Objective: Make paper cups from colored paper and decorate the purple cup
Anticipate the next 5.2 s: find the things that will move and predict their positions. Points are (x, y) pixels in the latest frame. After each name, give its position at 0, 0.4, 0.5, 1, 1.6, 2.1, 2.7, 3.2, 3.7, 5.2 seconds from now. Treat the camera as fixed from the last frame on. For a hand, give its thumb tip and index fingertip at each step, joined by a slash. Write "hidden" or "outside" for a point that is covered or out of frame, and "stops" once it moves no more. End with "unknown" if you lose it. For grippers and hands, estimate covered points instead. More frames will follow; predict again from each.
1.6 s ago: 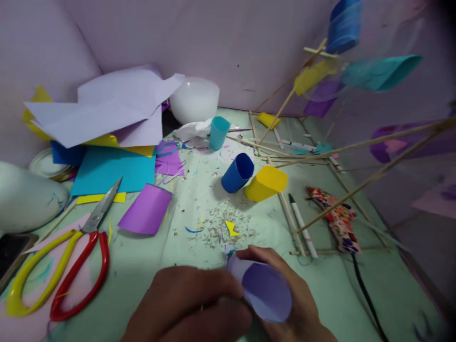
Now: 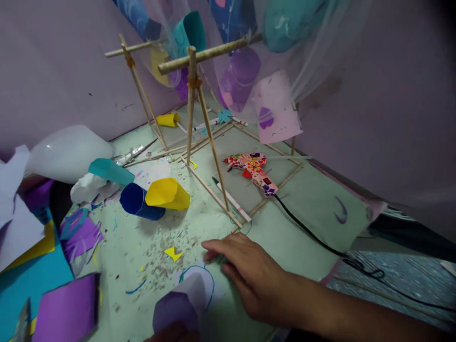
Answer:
lavender paper tube: hidden hidden hidden (187, 311) (172, 317) outside outside outside outside (189, 310)
right hand: (231, 274)/(200, 249) (232, 272)/(203, 247) (224, 277)/(202, 249) (199, 312)/(176, 273) outside/(171, 284) (176, 340)/(182, 287) outside/(183, 282) outside outside (197, 331)/(177, 334)

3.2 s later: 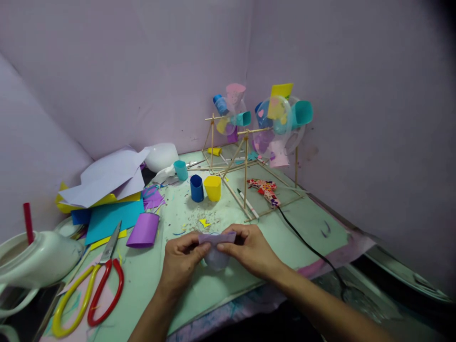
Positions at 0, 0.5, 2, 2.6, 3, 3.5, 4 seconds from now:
lavender paper tube: (217, 243) (212, 251) (220, 231) (213, 237) (212, 238) (218, 227) (210, 235)
lavender paper scrap with drawn circle: (217, 262) (217, 262) (217, 262) (215, 249) (224, 257) (219, 247) (225, 252)
left hand: (212, 244)/(213, 244) (200, 238)/(198, 240) (214, 242)/(217, 250) (218, 260)/(212, 221) (217, 253)/(218, 246) (203, 259)/(211, 254) (204, 272)/(211, 262)
right hand: (217, 247)/(220, 247) (214, 257)/(217, 261) (226, 231)/(217, 229) (216, 246)/(217, 252) (212, 251)/(219, 251) (219, 232)/(233, 236) (211, 237)/(222, 246)

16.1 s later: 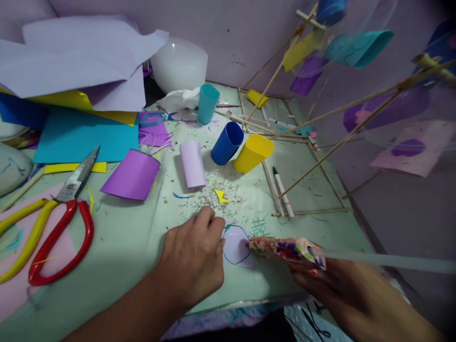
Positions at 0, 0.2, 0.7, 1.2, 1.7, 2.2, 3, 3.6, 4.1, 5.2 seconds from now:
floral hot glue gun: (289, 252) (291, 257) (284, 266) (270, 267) (270, 259) (270, 250) (263, 254) (288, 264) (289, 256) (320, 177)
left hand: (214, 236)/(221, 232) (215, 237)/(221, 232) (215, 237)/(221, 231) (214, 237)/(220, 232) (213, 239)/(221, 235) (213, 241)/(221, 235) (213, 240)/(220, 238) (213, 237)/(220, 232) (213, 236)/(220, 232) (205, 149)/(174, 130)

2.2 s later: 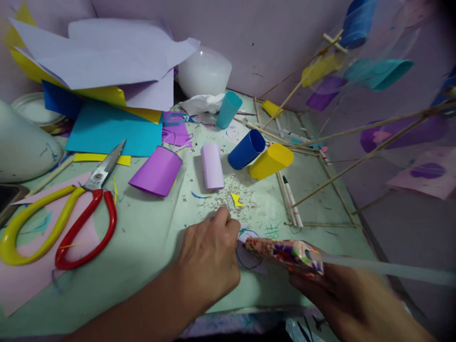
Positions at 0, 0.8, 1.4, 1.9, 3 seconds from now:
floral hot glue gun: (288, 256) (282, 259) (306, 271) (306, 264) (335, 190)
left hand: (229, 242)/(236, 237) (230, 241)/(235, 240) (229, 238)/(235, 234) (228, 238)/(235, 234) (227, 151)/(198, 131)
right hand: (286, 276)/(265, 258) (283, 279)/(258, 259) (304, 288)/(281, 273) (309, 284)/(295, 283) (344, 201)/(336, 195)

